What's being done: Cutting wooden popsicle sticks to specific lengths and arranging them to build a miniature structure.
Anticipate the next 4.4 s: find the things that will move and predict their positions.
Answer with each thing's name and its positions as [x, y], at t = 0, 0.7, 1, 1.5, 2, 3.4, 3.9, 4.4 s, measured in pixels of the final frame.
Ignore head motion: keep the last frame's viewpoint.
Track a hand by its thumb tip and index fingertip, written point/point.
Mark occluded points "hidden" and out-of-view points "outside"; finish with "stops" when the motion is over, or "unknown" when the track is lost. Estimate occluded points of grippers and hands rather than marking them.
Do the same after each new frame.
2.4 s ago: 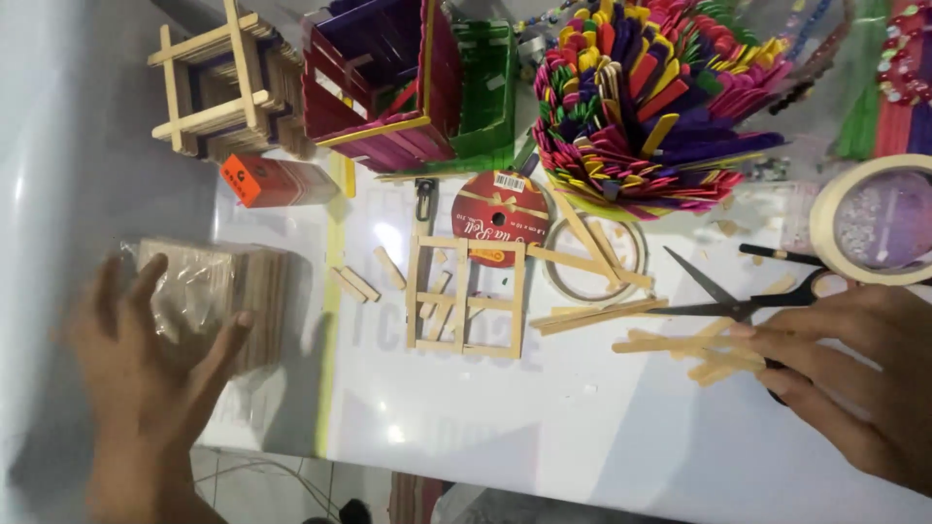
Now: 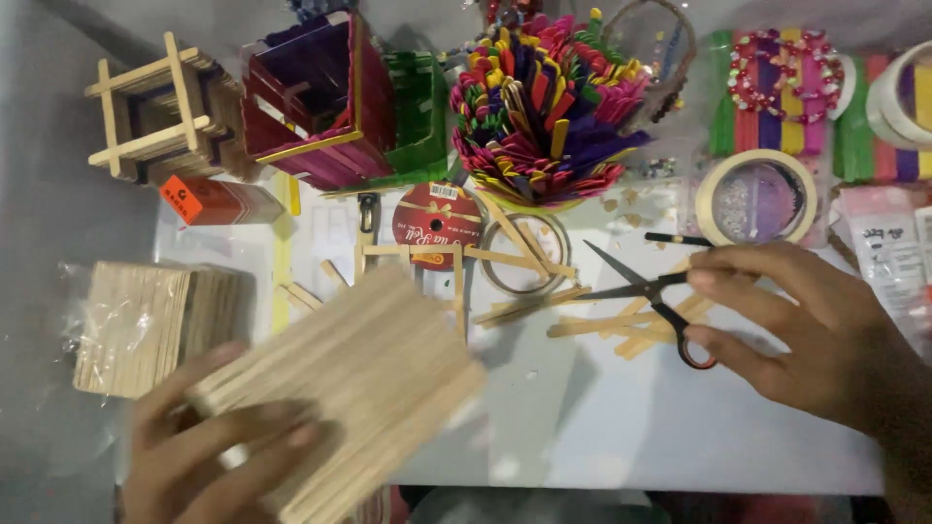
block of plain popsicle sticks: [342, 396] [635, 329] [645, 308] [617, 334] [561, 369] [560, 415] [470, 430] [308, 443]
orange cutter package: hidden outside outside outside outside outside outside [908, 258]
clear and pink plastic packet: [883, 255] [883, 255] [883, 255] [883, 255] [883, 255] [885, 239] [873, 245] [849, 256]
left hand: [334, 439]/[308, 423] [361, 354]/[397, 348] [134, 308]/[136, 322] [385, 369]/[341, 301] [519, 377]/[528, 354] [555, 435]/[552, 399] [459, 451]/[461, 429] [283, 437]/[273, 441]
right hand: [697, 338]/[698, 278] [641, 345]/[651, 317] [668, 332]/[691, 288] [655, 343]/[658, 307] [649, 379]/[643, 337] [901, 342]/outside unknown

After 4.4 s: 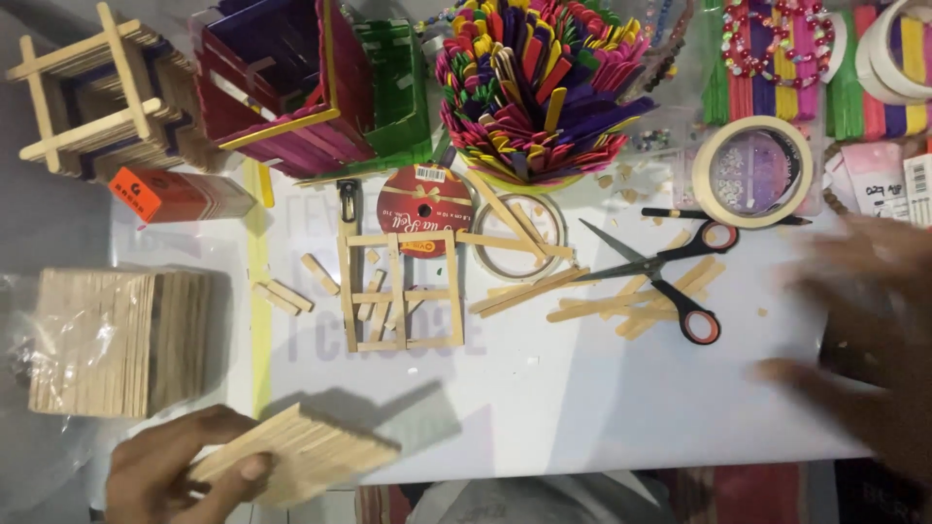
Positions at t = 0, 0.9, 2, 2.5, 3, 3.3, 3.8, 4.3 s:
block of plain popsicle sticks: [299, 456] [385, 425] [554, 307] [555, 333] [541, 337] [537, 331] [532, 328] [529, 327]
cream utility knife: [349, 230] [265, 267] [694, 289] [655, 317] [640, 318] [624, 310] [615, 315] [606, 307]
left hand: [270, 450]/[259, 453] [360, 404]/[369, 378] [526, 314]/[527, 320] [530, 297]/[530, 300] [519, 301]/[498, 332] [516, 298]/[486, 333] [514, 299]/[466, 329] [510, 299]/[463, 326]
right hand: [740, 367]/[796, 332] [326, 231]/[328, 224] [699, 303]/[681, 286] [630, 349]/[623, 295] [684, 339]/[646, 299] [677, 320]/[634, 300] [664, 334]/[621, 309] [655, 328]/[618, 311]

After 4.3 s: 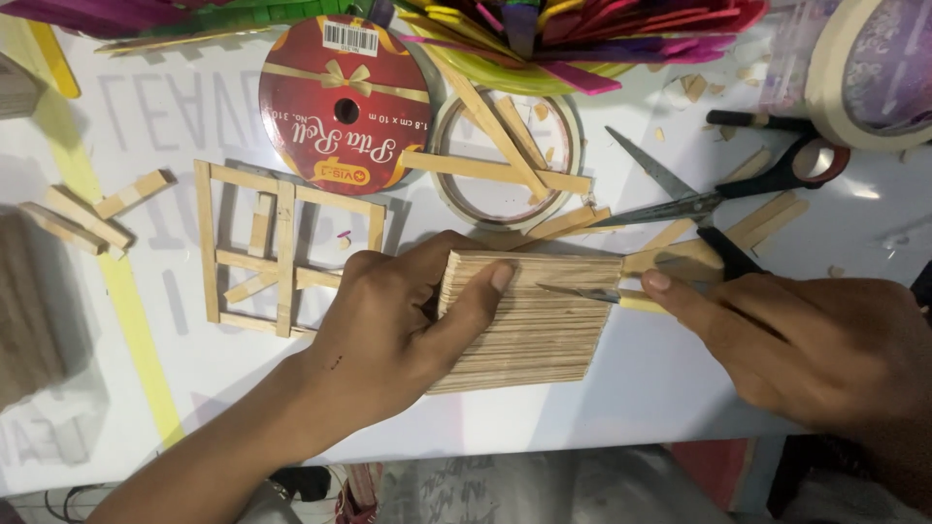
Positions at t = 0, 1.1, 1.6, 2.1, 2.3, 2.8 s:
block of plain popsicle sticks: [524, 320] [485, 289] [488, 280] [513, 304] [518, 316] [544, 317]
cream utility knife: [648, 304] [774, 258] [840, 271] outside stops
left hand: [498, 276]/[426, 314] [437, 273]/[431, 260] [449, 261]/[442, 244] [477, 296]/[464, 276] [493, 337]/[488, 281] [522, 340]/[501, 289]
right hand: [701, 313]/[652, 284] [852, 292]/[794, 246] unknown

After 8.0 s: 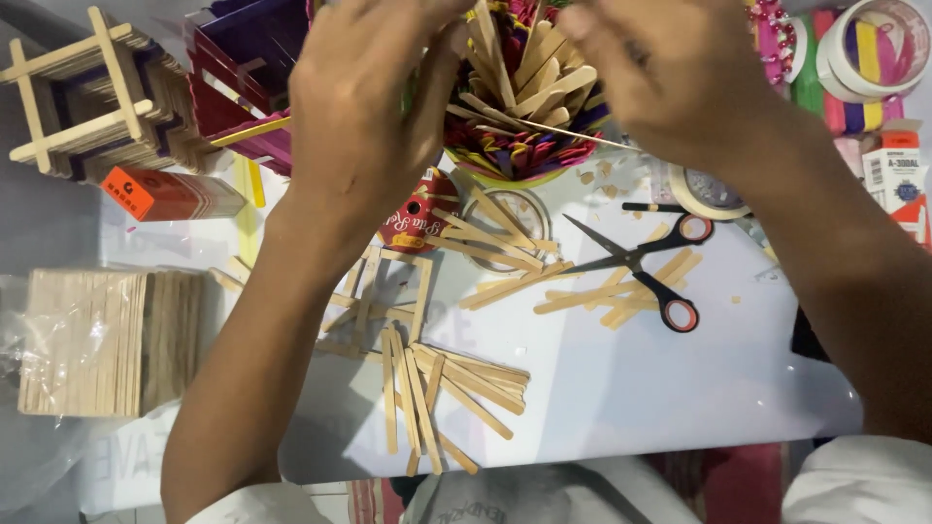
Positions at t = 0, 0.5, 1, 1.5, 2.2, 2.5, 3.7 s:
block of plain popsicle sticks: [527, 76] [543, 91] stops
small bunch of plain popsicle sticks: [440, 390] [440, 390] [440, 390] [433, 398] [478, 371] [516, 357] [471, 17]
left hand: [444, 26]/[460, 18] [354, 380]/[336, 385] [398, 421]/[369, 392] [411, 440]/[404, 418] [438, 439]/[416, 449] [485, 415]/[459, 328] outside
right hand: [601, 15]/[611, 40] [633, 136]/[634, 101] [642, 55]/[699, 93] [455, 446]/[451, 334] [513, 373]/[483, 345] [520, 379]/[511, 350] unknown

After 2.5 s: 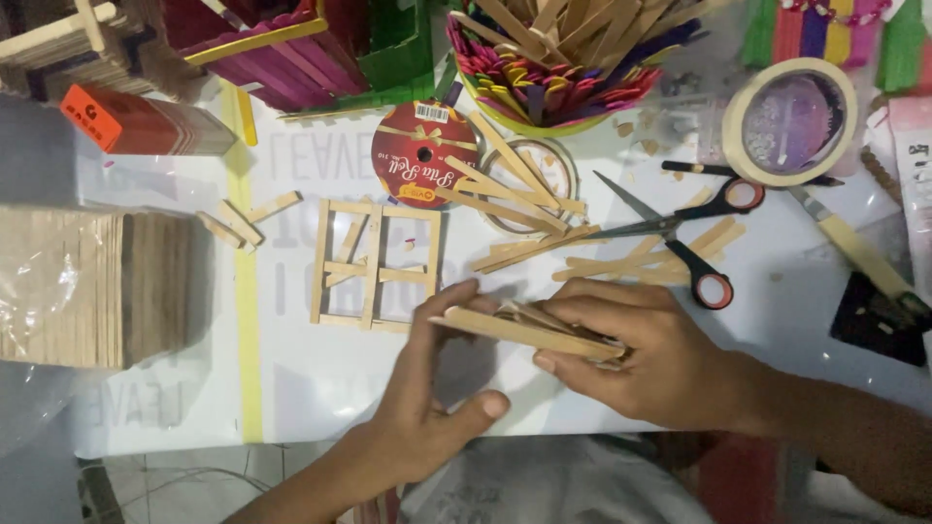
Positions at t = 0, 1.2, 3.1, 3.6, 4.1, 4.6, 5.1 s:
black and red scissors: [666, 226] [666, 226] [666, 226] [666, 226] [700, 235] [759, 261] [687, 274]
small bunch of plain popsicle sticks: [532, 329] outside hidden [478, 7] stops
dark brown popsicle stick: hidden hidden [847, 222] [662, 265] [679, 276] stops
pair of plain popsicle sticks: hidden [660, 265] [660, 265] [672, 282] [681, 295] [639, 333] [628, 343]
left hand: [496, 393]/[471, 295] outside unknown

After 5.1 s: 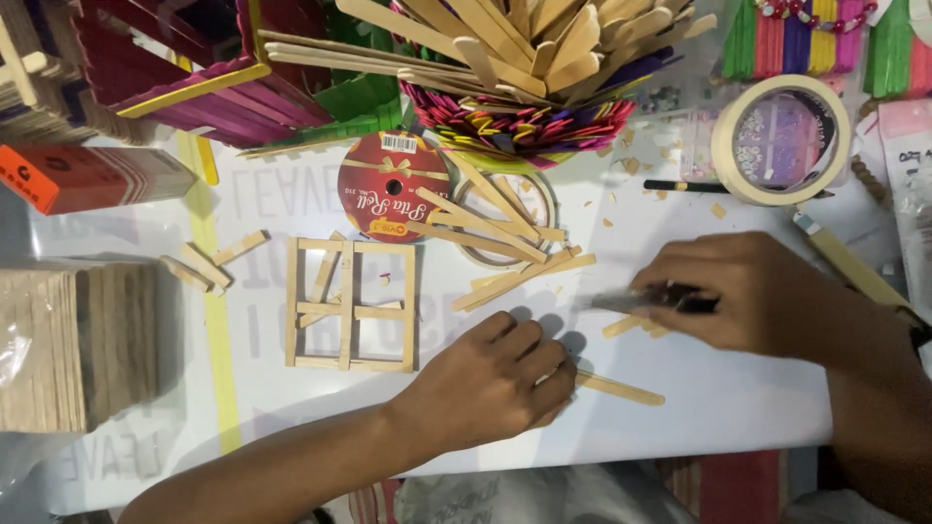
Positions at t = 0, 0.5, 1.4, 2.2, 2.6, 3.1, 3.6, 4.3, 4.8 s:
black and red scissors: [667, 300] [695, 245] [723, 233] [722, 231] [718, 231] [671, 236] stops
pair of plain popsicle sticks: [604, 386] [608, 385] [591, 369] [591, 369] [591, 369] [591, 369] [591, 369] [591, 369] [561, 358]
plain popsicle stick: [481, 224] [481, 224] [485, 230] [526, 256] [548, 304] [578, 377] [563, 368] [563, 368] [554, 363]
plain popsicle stick: [470, 240] [470, 240] [470, 240] [470, 240] [470, 240] [470, 240] [488, 252] [545, 349] [537, 387]
left hand: [574, 378]/[554, 367] [573, 358]/[565, 347] [451, 213]/[465, 179] [517, 296]/[500, 308] [502, 344]/[509, 345] [553, 387]/[543, 353] [446, 248]/[465, 255] [544, 332]/[528, 317] [490, 325]/[445, 288]
right hand: [644, 317]/[640, 296] [658, 251]/[663, 230] [683, 223]/[731, 250] [682, 218]/[710, 237] [682, 227]/[692, 222] [645, 248]/[676, 214] [644, 243]/[661, 187] [596, 351]/[594, 348] [580, 367]/[583, 374]

